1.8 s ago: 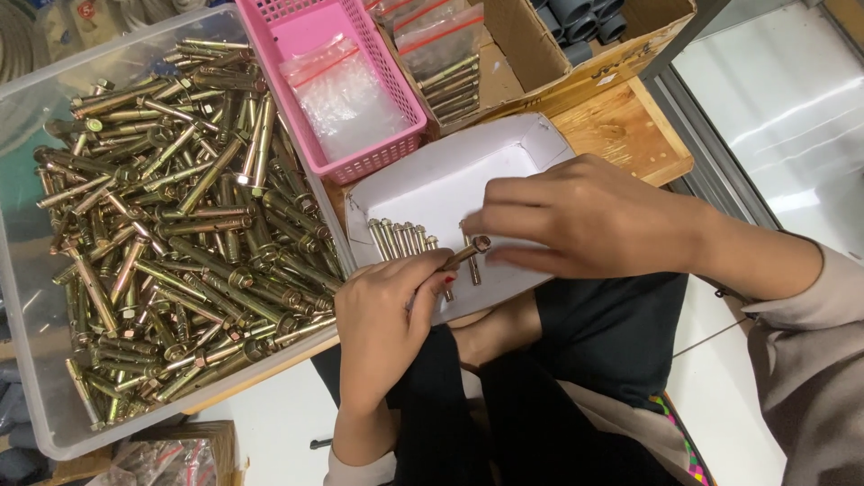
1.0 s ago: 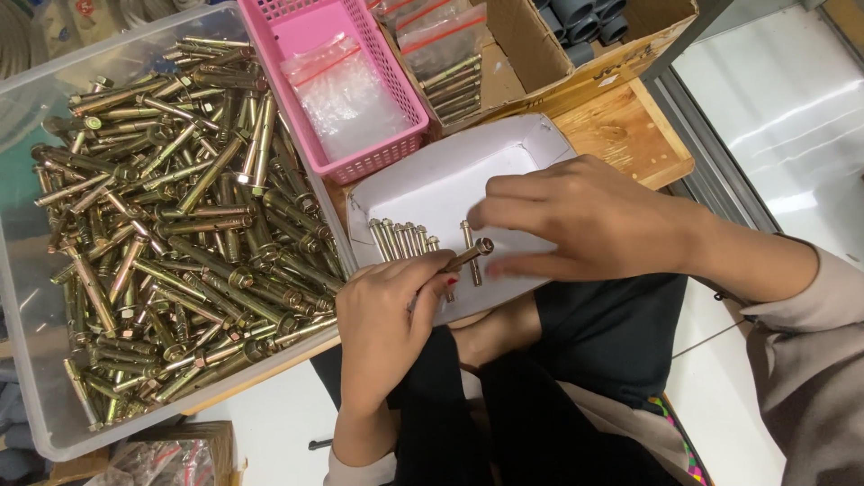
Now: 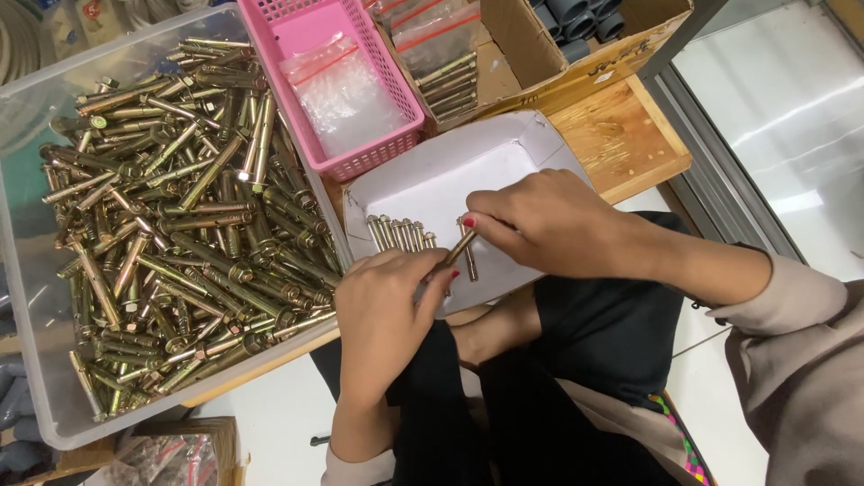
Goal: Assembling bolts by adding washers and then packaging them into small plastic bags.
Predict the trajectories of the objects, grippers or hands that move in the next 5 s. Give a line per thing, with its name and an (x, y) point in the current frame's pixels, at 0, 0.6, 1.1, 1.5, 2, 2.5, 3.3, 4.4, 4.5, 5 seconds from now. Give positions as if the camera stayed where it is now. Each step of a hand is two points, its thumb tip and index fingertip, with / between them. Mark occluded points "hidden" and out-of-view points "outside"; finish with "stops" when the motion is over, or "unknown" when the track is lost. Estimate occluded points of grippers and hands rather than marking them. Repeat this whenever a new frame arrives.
gold anchor bolt: (458, 248) (479, 269) stops
gold anchor bolt: hidden hidden hidden hidden hidden hidden (359, 278) (447, 287) stops
left hand: (448, 270)/(448, 258) (320, 338)/(316, 313) (96, 390)/(93, 345) (126, 387)/(141, 346) (125, 389)/(137, 338) (123, 390)/(141, 341) (313, 327)/(309, 299) (335, 316)/(320, 287) (338, 312)/(322, 282) (273, 317)/(271, 316)
right hand: (476, 215)/(502, 235) (423, 244)/(439, 224) (233, 313)/(199, 318) (210, 292)/(158, 317) (196, 306)/(153, 327) (197, 310)/(163, 318) (354, 297)/(345, 294) (386, 269)/(346, 268) (387, 260)/(348, 261) (393, 260)/(335, 267)

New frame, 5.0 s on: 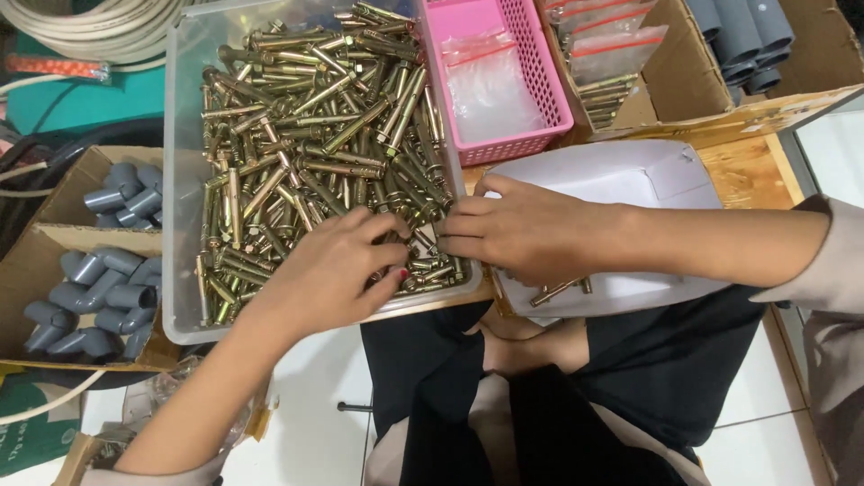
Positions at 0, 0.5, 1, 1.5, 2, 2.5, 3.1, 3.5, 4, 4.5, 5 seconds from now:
gold anchor bolt: hidden hidden hidden hidden hidden (581, 286) (570, 282) (562, 279) stops
long gold anchor bolt: hidden (389, 215) (387, 223) (368, 202) hidden hidden hidden hidden hidden hidden hidden
left hand: (399, 275)/(392, 274) (354, 220)/(348, 219) (375, 251)/(383, 221) (349, 213)/(347, 199) (411, 265)/(410, 232) (467, 254)/(491, 236) (399, 255)/(419, 238) (376, 259)/(405, 254) (379, 259)/(396, 257) (351, 246)/(359, 220) (290, 267)/(317, 243)
right hand: (515, 252)/(461, 243) (462, 249)/(442, 240) (447, 236)/(429, 224) (432, 235)/(400, 212) (445, 232)/(424, 218) (602, 267)/(573, 257) (486, 257)/(463, 245) (461, 254)/(447, 254) (432, 226)/(431, 234) (421, 207)/(383, 209) (425, 274)/(417, 283)

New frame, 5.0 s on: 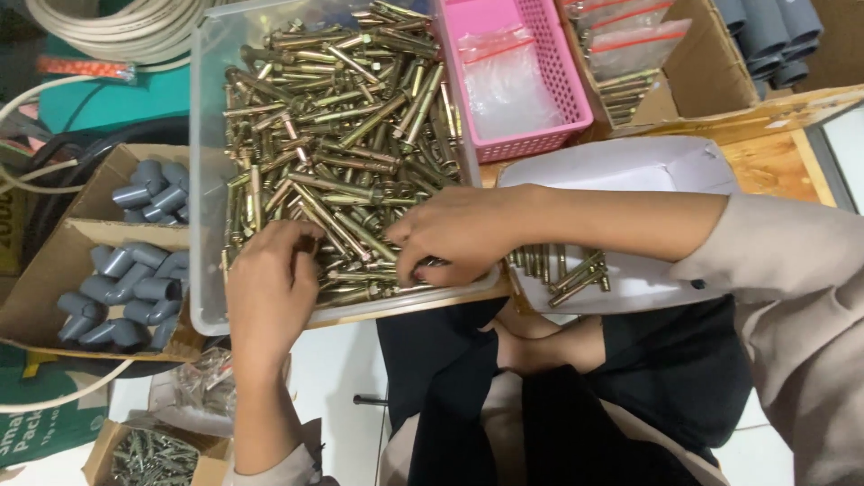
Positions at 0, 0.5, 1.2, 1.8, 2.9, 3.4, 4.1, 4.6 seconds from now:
gold anchor bolt: hidden hidden hidden hidden (394, 206) (521, 263) (572, 253) hidden
left hand: (295, 265)/(322, 241) (291, 258)/(325, 237) (322, 270)/(347, 256) (318, 267)/(344, 261) (377, 263)/(383, 260) (453, 278)/(463, 266) (560, 252)/(564, 230) (382, 277)/(389, 275)
right hand: (429, 274)/(421, 282) (440, 229)/(435, 217) (429, 262)/(400, 241) (406, 246)/(403, 239) (402, 190)/(376, 180) (549, 260)/(534, 266) (599, 248)/(586, 222) (461, 268)/(459, 277)

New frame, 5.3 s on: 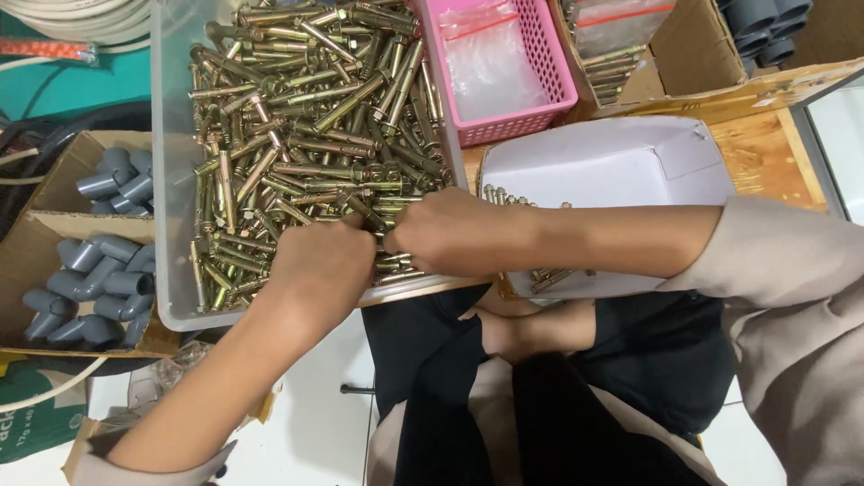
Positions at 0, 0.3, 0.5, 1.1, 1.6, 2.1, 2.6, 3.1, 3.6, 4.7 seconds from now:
gold anchor bolt: hidden hidden hidden (426, 242) (567, 264) (534, 251) stops
left hand: (347, 268)/(350, 261) (342, 270)/(348, 268) (362, 273)/(353, 268) (392, 266)/(389, 254) (535, 270)/(521, 264) (478, 232)/(493, 202) (278, 120)/(280, 71) (303, 92)/(285, 69) (248, 87)/(256, 36) (237, 100)/(254, 78)
right hand: (414, 258)/(417, 251) (417, 246)/(420, 248) (426, 251)/(417, 248) (456, 243)/(451, 234) (592, 268)/(590, 266) (543, 222)/(542, 214) (375, 76)/(323, 55) (354, 66)/(340, 68) (335, 43)/(305, 64) (340, 66)/(347, 68)

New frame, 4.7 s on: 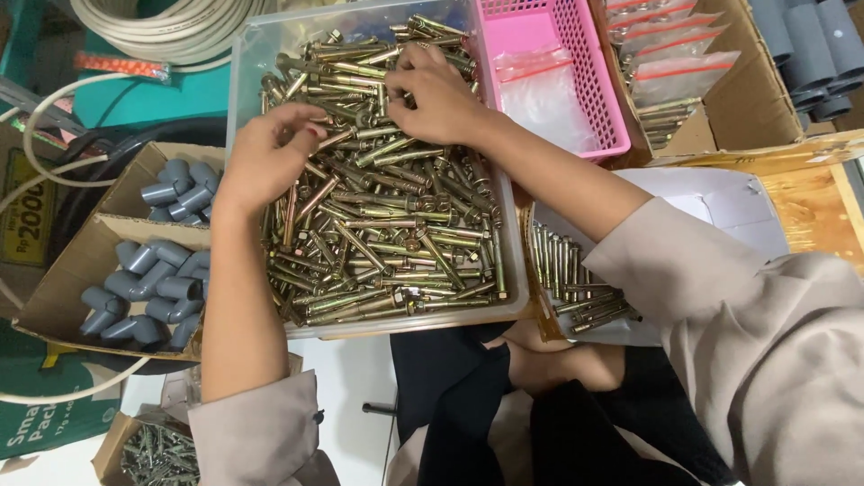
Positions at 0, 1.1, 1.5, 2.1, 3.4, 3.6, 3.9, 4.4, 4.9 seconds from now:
gold anchor bolt: hidden hidden hidden hidden (402, 183) (564, 261) (652, 264) (682, 267) (595, 278)
left hand: (306, 137)/(322, 117) (286, 161)/(275, 129) (323, 177)/(282, 165) (293, 155)/(281, 147) (397, 202)/(399, 191) (563, 277)/(571, 259) (657, 278)/(624, 258) (661, 260)/(612, 273) (558, 227)/(553, 184)
right hand: (399, 108)/(405, 110) (396, 100)/(395, 100) (397, 100)/(395, 100) (398, 101)/(396, 103) (432, 171)/(419, 174) (586, 254)/(562, 265) (652, 260)/(635, 276) (662, 264)/(642, 277) (604, 289)/(593, 285)

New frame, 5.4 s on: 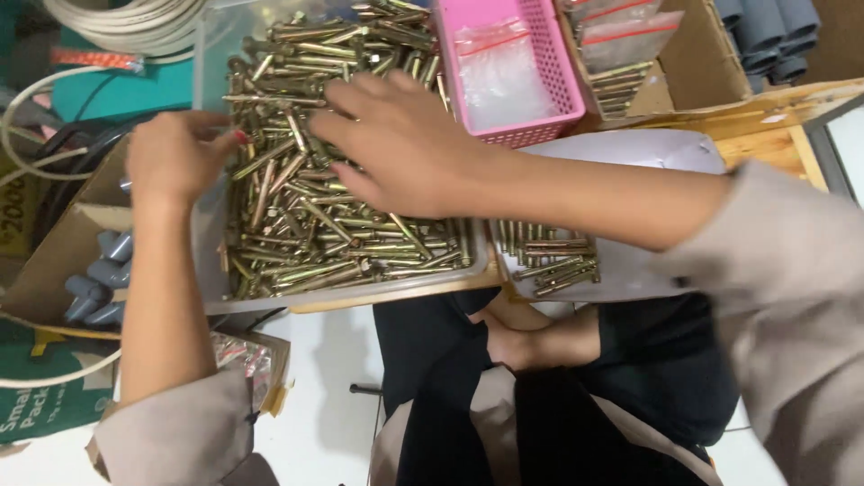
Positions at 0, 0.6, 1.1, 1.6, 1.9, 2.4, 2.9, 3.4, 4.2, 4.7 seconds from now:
gold anchor bolt: hidden (192, 160) (549, 227) hidden hidden hidden hidden hidden hidden hidden
left hand: (237, 136)/(221, 124) (204, 152)/(213, 137) (514, 234)/(521, 216) (527, 246)/(539, 233) (530, 218)/(542, 201) (557, 188)/(584, 185) (569, 188)/(587, 183) (576, 220)/(587, 223) (599, 248)/(629, 241) (605, 253)/(636, 247)
right hand: (351, 165)/(326, 127) (317, 134)/(277, 91) (567, 249)/(545, 235) (577, 293)/(565, 244) (571, 293)/(554, 246) (579, 249)/(569, 242) (660, 217)/(666, 216) (652, 225)/(650, 204) (688, 200)/(675, 212) (686, 223)/(687, 230)

